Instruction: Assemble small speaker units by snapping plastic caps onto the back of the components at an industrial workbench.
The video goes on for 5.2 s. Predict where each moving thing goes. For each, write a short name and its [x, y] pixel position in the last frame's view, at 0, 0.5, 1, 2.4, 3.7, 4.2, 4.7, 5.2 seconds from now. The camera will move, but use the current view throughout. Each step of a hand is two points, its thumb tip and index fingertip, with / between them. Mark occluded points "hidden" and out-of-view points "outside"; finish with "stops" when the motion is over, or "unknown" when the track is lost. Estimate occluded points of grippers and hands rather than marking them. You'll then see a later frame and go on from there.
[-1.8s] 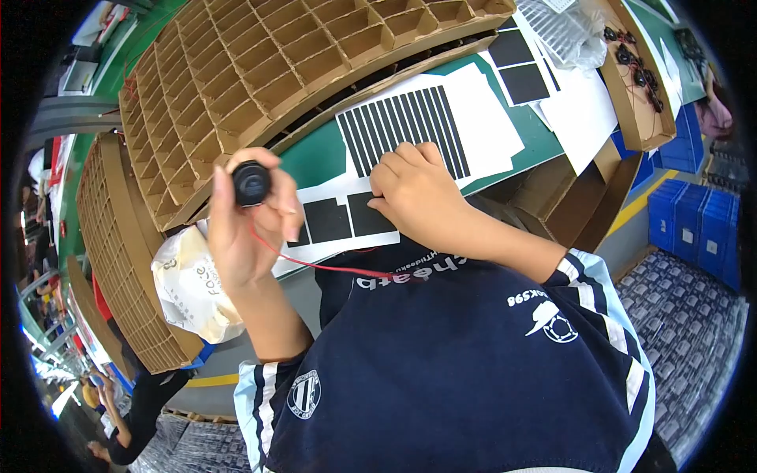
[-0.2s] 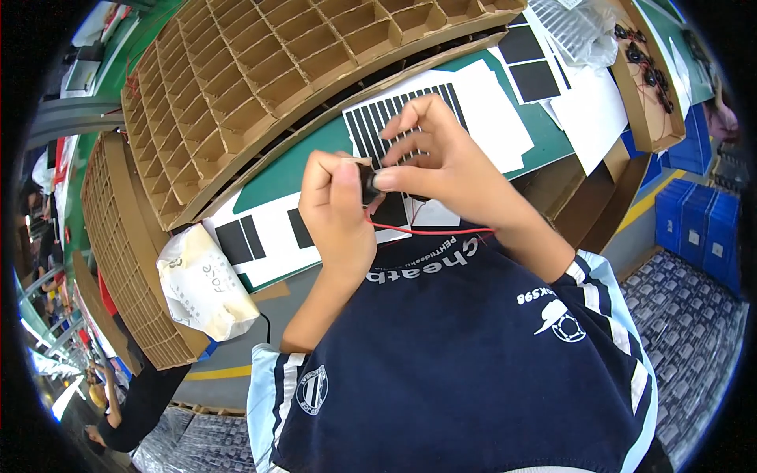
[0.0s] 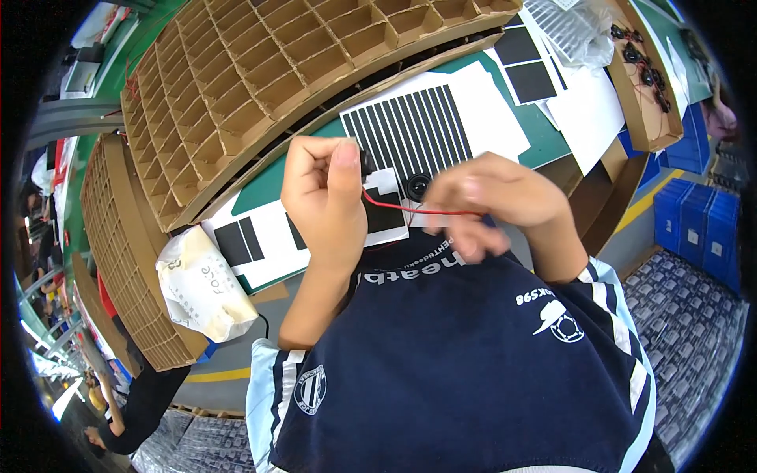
small round black speaker with red wire: [418, 187] [414, 186] [415, 154] [406, 177] [412, 155] [402, 147] [410, 159] [406, 160]
black adhesive foam strip: hidden hidden hidden hidden [443, 157] [421, 161] [412, 169] [406, 167]
left hand: [341, 142]/[351, 149] [430, 191]/[405, 160] [411, 151]/[420, 141] [390, 134]/[406, 140] [363, 131]/[361, 101] [398, 146]/[384, 116] [368, 138]/[404, 143] [366, 135]/[418, 141]
right hand: [454, 178]/[443, 210] [673, 97]/[674, 95] [448, 98]/[445, 77] [466, 159]/[466, 134] [419, 181]/[430, 147] [433, 171]/[445, 141] [436, 173]/[447, 160] [431, 175]/[446, 169]

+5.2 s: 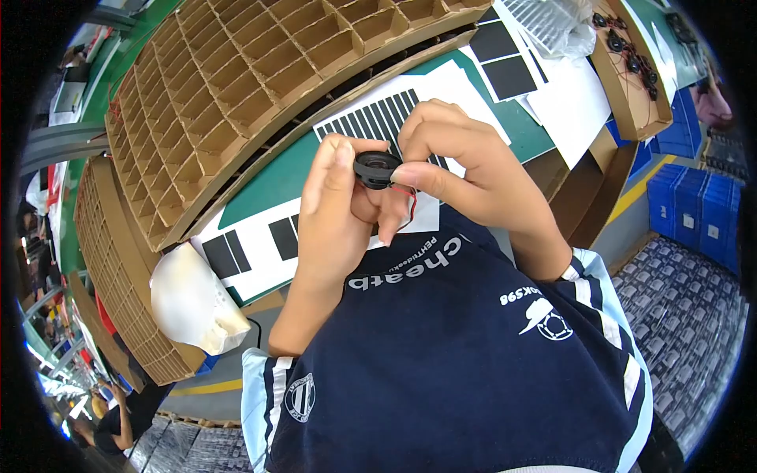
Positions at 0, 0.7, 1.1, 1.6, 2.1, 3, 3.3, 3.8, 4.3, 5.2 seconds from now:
small round black speaker with red wire: [376, 169] [374, 172] [377, 175] [386, 195] [387, 204] [401, 195] [406, 183] [405, 185] [404, 181] [374, 180]
black adhesive foam strip: [378, 175] [377, 172] [383, 180] [414, 183] [412, 177] hidden hidden hidden hidden hidden
left hand: [337, 146]/[390, 147] [337, 147]/[370, 159] [334, 144]/[390, 163] [349, 151]/[407, 170] [354, 157]/[373, 181] [371, 169]/[377, 144] [377, 178]/[395, 157] [395, 194]/[379, 162] [368, 161]/[386, 146] [346, 146]/[354, 142]
right hand: [405, 182]/[420, 174] [397, 174]/[416, 168] [405, 180]/[420, 172] [414, 194]/[419, 178] [417, 179]/[412, 169] [408, 133]/[379, 161] [416, 125]/[369, 160] [413, 130]/[356, 167] [421, 141]/[376, 153] [387, 174]/[351, 159]

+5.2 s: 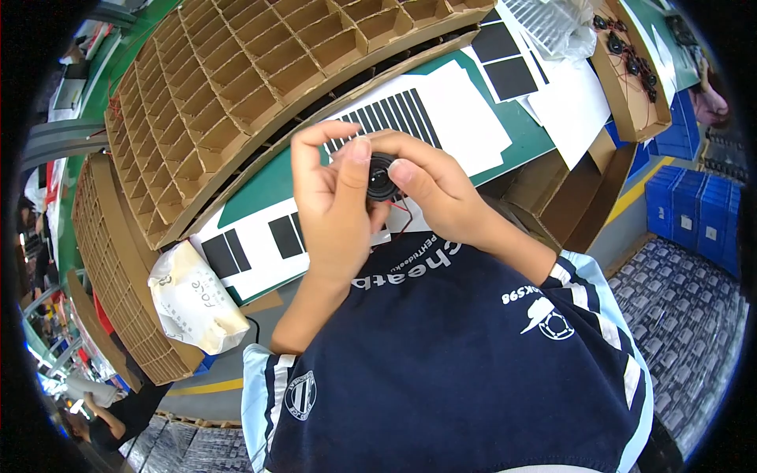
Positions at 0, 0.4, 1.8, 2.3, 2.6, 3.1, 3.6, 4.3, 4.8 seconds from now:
small round black speaker with red wire: [380, 177] [284, 206] [319, 185] [328, 188] [332, 191] [309, 207] hidden hidden hidden
bunch of black speakers with red wires: hidden hidden hidden hidden hidden hidden hidden [76, 212] [57, 217]
left hand: [353, 143]/[361, 139] [303, 195]/[304, 197] [296, 184]/[312, 164] [307, 189]/[320, 169] [321, 202]/[310, 173] [268, 235]/[233, 219] [69, 230]/[59, 229] [57, 209]/[60, 208] [82, 174]/[84, 179]
right hand: [394, 171]/[357, 156] [365, 199]/[362, 185] [353, 185]/[355, 178] [344, 186]/[347, 180] [351, 183]/[351, 153] [500, 193]/[505, 213] [667, 105]/[665, 101] [620, 82]/[617, 78] [587, 69]/[580, 70]

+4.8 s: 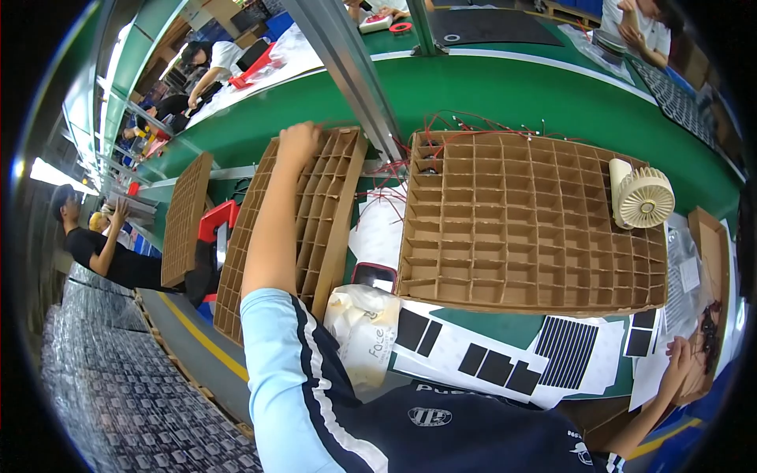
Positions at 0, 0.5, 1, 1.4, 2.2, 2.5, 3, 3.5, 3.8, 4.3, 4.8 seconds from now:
bunch of black speakers with red wires: [297, 141] [356, 141] [553, 346] [525, 350] stops
small round black speaker with red wire: hidden hidden hidden hidden hidden [552, 355] [580, 366] [578, 381] [580, 383] [587, 373] [577, 365]
black adhesive foam strip: hidden hidden hidden hidden hidden [594, 362] [625, 381] [586, 387] [591, 384] [598, 379] [584, 377]
left hand: [317, 127]/[310, 130] [299, 35]/[306, 101] [540, 303]/[537, 335] [473, 345]/[452, 345] [551, 366]/[567, 350] [554, 361]/[559, 346] [590, 355]/[600, 342] [592, 343]/[594, 339] [592, 351]/[590, 335] [588, 366]/[583, 323] [583, 365]/[574, 348]
right hand: [678, 342]/[674, 340] [672, 344]/[668, 338] [592, 356]/[595, 349] [590, 336]/[598, 324] [593, 332]/[603, 321] [625, 341]/[610, 346] [627, 385]/[637, 360] [595, 389]/[590, 384] [587, 382]/[590, 367] [582, 381]/[593, 372] [575, 388]/[590, 375]

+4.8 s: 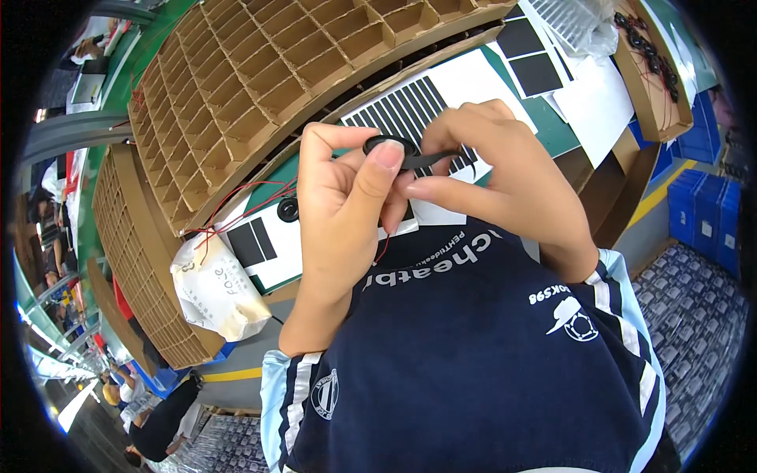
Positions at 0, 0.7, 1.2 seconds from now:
black adhesive foam strip: [427, 160] [425, 168] [417, 173]
left hand: [390, 145]/[368, 131] [396, 147]/[399, 141] [392, 146]/[384, 143]
right hand: [430, 184]/[442, 150] [432, 174]/[448, 172] [428, 178]/[446, 178]

